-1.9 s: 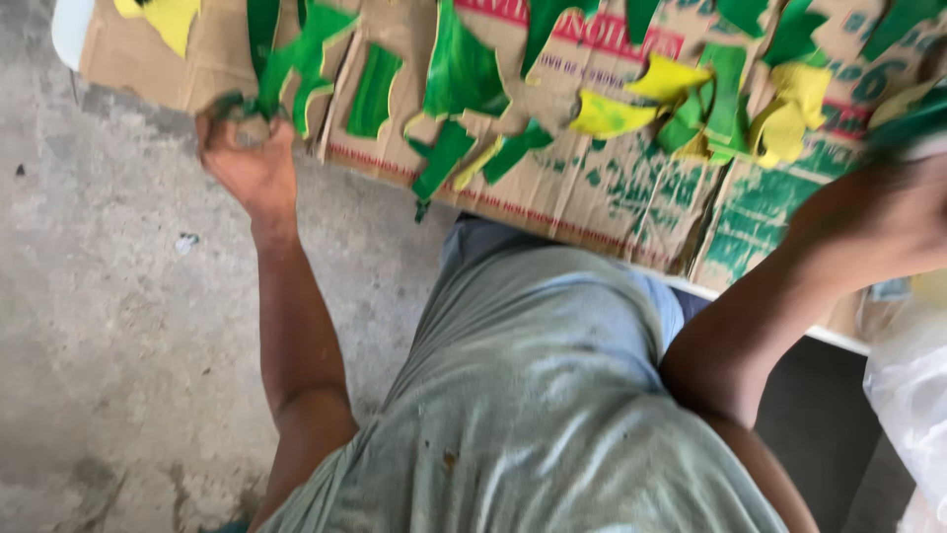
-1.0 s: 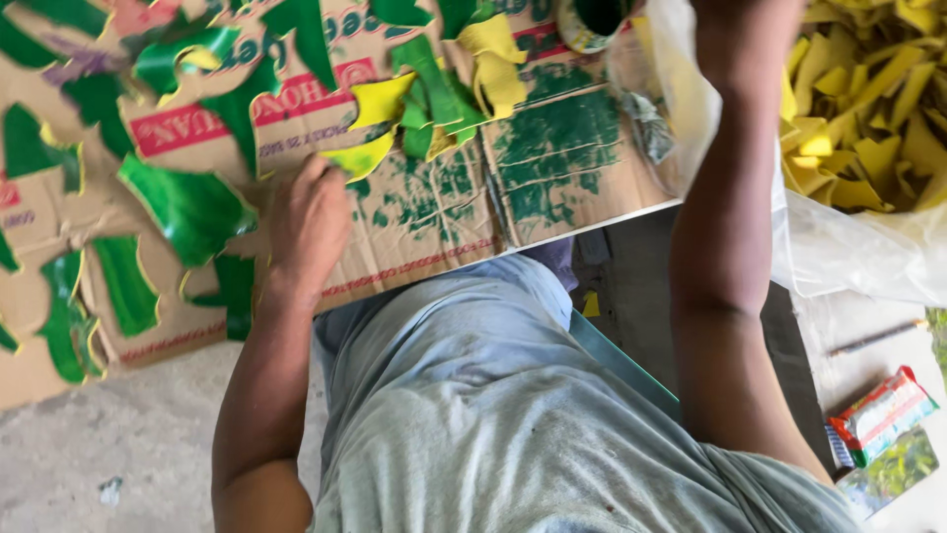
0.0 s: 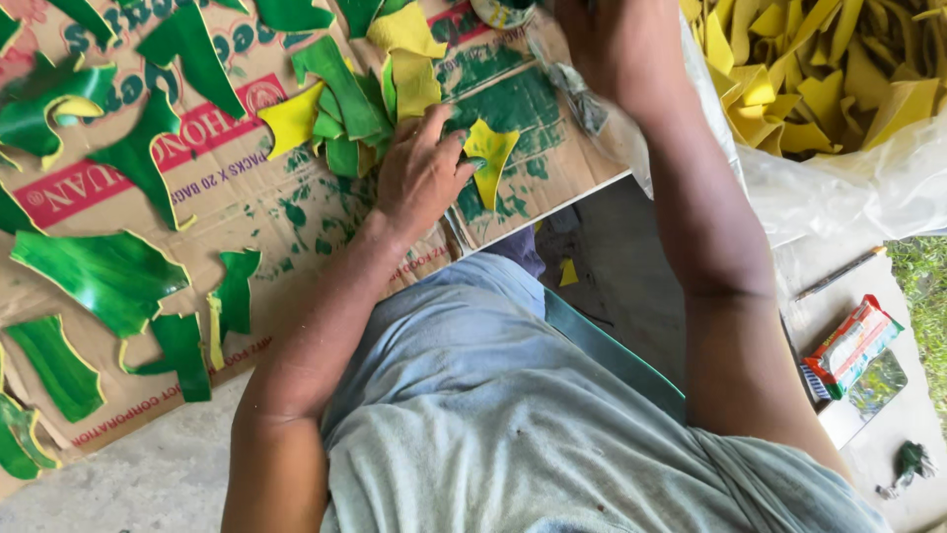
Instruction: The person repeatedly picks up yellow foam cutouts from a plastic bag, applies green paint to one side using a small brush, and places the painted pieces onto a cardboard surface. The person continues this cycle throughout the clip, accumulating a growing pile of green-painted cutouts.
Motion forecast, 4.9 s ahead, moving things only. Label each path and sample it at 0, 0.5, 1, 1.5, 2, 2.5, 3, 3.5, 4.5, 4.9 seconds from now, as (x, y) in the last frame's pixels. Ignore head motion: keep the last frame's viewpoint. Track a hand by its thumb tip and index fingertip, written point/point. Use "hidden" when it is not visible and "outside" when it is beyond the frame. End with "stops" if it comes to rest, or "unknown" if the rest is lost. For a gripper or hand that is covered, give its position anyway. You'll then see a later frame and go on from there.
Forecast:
green paint-soaked dauber: hidden hidden (473, 132) (536, 177) (476, 132) (519, 147) (493, 149) (477, 195) (508, 98) (500, 151)
triangular foam cutout: (490, 155) (482, 174) (484, 168) (498, 155) (485, 169) (495, 156) (495, 168) (494, 148) (501, 160) (497, 159)
left hand: (472, 166)/(462, 134) (478, 192)/(450, 118) (458, 179)/(445, 135) (479, 221)/(456, 140) (480, 205)/(452, 116) (478, 203)/(467, 130) (480, 204)/(462, 135) (470, 233)/(463, 141) (479, 215)/(461, 140) (477, 213)/(460, 140)
right hand: (576, 18)/(570, 8) (483, 150)/(478, 135) (493, 147)/(490, 135) (549, 183)/(544, 171) (484, 142)/(477, 127) (531, 152)/(527, 139) (512, 160)/(506, 146) (498, 200)/(489, 185) (518, 103)/(514, 92) (522, 165)/(514, 149)

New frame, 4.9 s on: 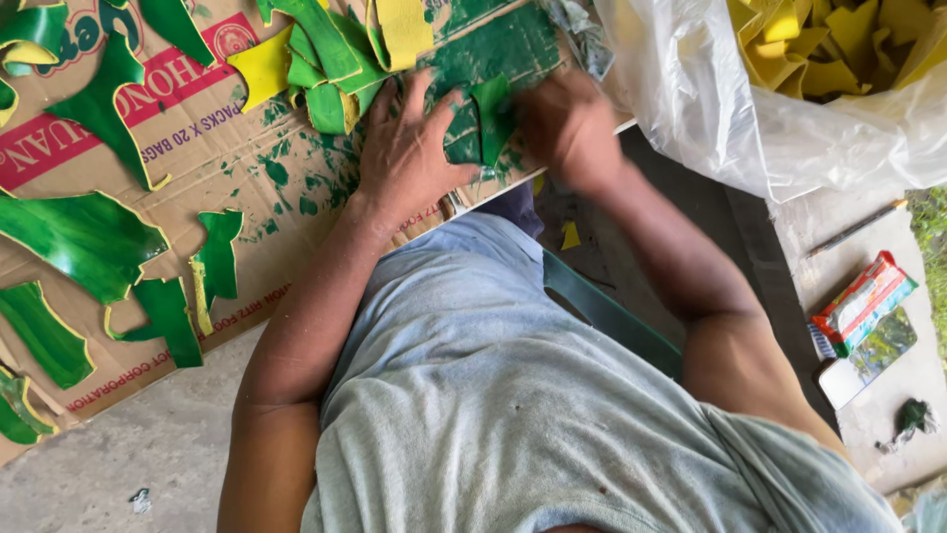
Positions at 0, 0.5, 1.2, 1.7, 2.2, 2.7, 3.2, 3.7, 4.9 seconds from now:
green paint-soaked dauber: (496, 105) (487, 174) (534, 31) (491, 175) (475, 97) (530, 94) (486, 117) (505, 4) (546, 88)
triangular foam cutout: (494, 117) (497, 110) (499, 115) (493, 120) (486, 141) (496, 78) (499, 67) (489, 81) outside
left hand: (473, 175)/(453, 95) (469, 178)/(458, 90) (477, 172)/(460, 95) (472, 196)/(454, 78) (474, 182)/(453, 75) (472, 163)/(453, 83) (470, 147)/(447, 58) (465, 142)/(447, 53) (45, 202)/(41, 186)
right hand: (520, 122)/(511, 103) (502, 177)/(490, 160) (550, 44)/(545, 23) (512, 182)/(497, 165) (483, 102)/(477, 94) (542, 102)/(537, 80) (500, 126)/(492, 109) (507, 7)/outside (555, 94)/(561, 84)

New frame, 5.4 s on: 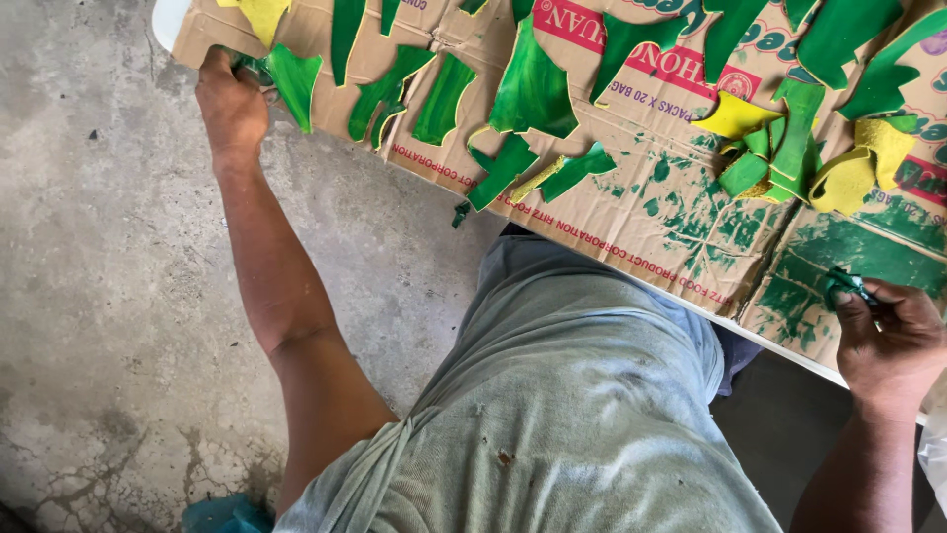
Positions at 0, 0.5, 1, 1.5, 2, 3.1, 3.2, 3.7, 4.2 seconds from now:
green paint-soaked dauber: (845, 287) (815, 295) (862, 313) (867, 316) (867, 324) (932, 266) (926, 267) outside (937, 272)
triangular foam cutout: (294, 80) (356, 113) (440, 157) stops
long tapered foam cutout: (885, 144) (885, 144) (885, 144) (896, 164) (927, 170) (836, 286) (828, 293) (851, 306) (837, 296)
left hand: (242, 69)/(251, 64) (372, 88)/(375, 71) (844, 169)/(881, 130) (867, 149)/(938, 121) (891, 149)/(915, 137) (749, 371)/(793, 334) (723, 400)/(742, 377) (844, 297)/(887, 245) (722, 381)/(756, 350)
right hand: (847, 302)/(861, 302) (814, 308)/(826, 297) (863, 324)/(869, 312) (865, 327)/(874, 317) (868, 334)/(875, 323) (933, 270)/(933, 265) (929, 272)/(930, 268) outside (935, 277)/outside

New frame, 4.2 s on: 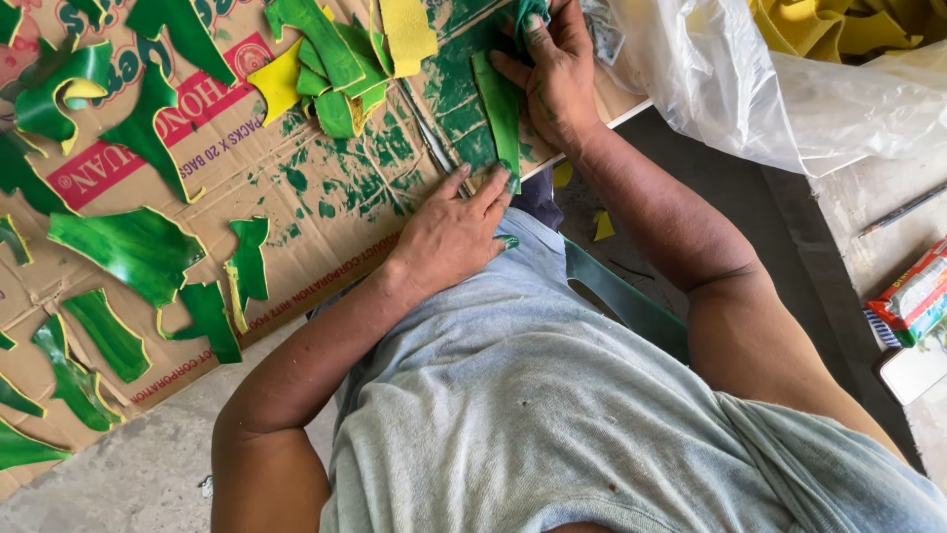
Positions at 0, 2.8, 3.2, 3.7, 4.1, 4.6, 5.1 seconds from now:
green paint-soaked dauber: (531, 18) outside (498, 33) (485, 121) (476, 144) (588, 35) (540, 34)
long tapered foam cutout: (500, 110) (486, 47) (493, 76) (496, 54) (492, 60) (510, 38) (505, 41)
left hand: (506, 255)/(501, 208) (477, 146)/(476, 78) (483, 142)/(473, 26) (463, 140)/(475, 20) (463, 128)/(473, 10) (481, 107)/(472, 31) (486, 40)/(468, 24)
right hand: (533, 23)/(532, 7) outside (508, 39)/(498, 22) (499, 141)/(484, 127) (496, 154)/(481, 142) (582, 49)/(589, 30) (546, 46)/(547, 25)

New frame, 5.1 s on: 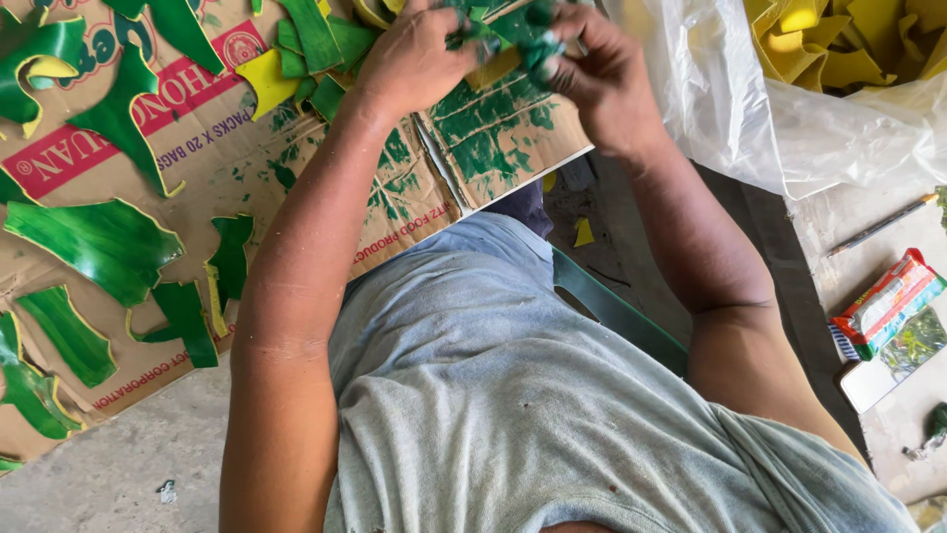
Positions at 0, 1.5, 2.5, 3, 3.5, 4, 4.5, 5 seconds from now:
green paint-soaked dauber: (539, 49) outside (476, 53) (450, 147) (519, 188) (538, 186) (530, 122) (506, 143)
long tapered foam cutout: (499, 52) (469, 64) (467, 83) (484, 53) (503, 56) (529, 60) (55, 180) hidden
left hand: (480, 50)/(461, 32) (441, 128)/(450, 46) (445, 135)/(453, 35) (434, 152)/(459, 47) unknown
right hand: (543, 61)/(546, 41) outside (482, 59)/(479, 47) (458, 160)/(451, 147) (531, 198)/(518, 182) (550, 196)/(537, 179) (548, 128)/(546, 118) (520, 144)/(513, 131)

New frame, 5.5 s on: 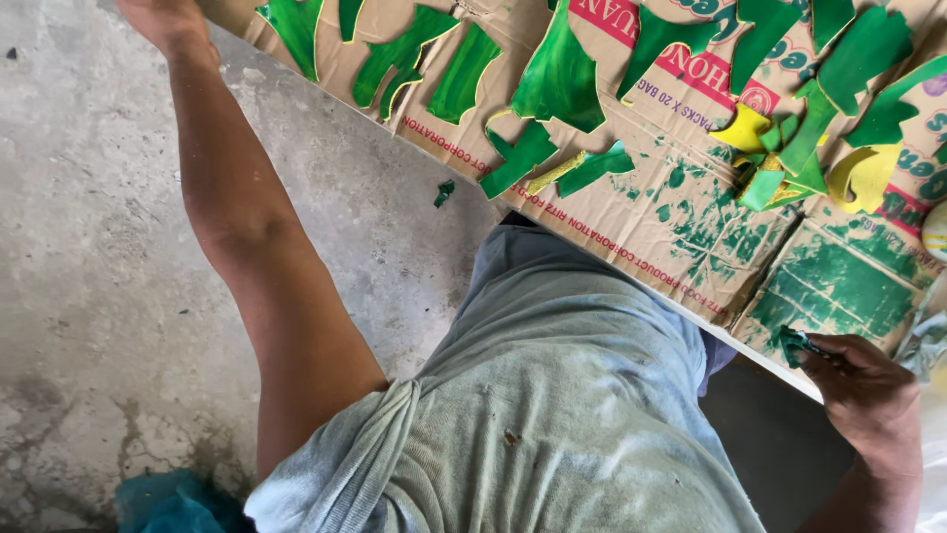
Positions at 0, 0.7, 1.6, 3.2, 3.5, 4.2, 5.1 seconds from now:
green paint-soaked dauber: (793, 343) (856, 339) (902, 364) (877, 255) (873, 254) (924, 262) (935, 260)
curved foam cutout: (864, 176) (864, 176) (899, 159) (826, 287) (806, 281) (854, 302) (830, 301)
right hand: (805, 352)/(811, 339) (863, 354)/(870, 341) (904, 379)/(915, 365) (899, 258)/(899, 253) (895, 258)/(899, 247) (931, 265)/(933, 261) (941, 265)/(945, 255)

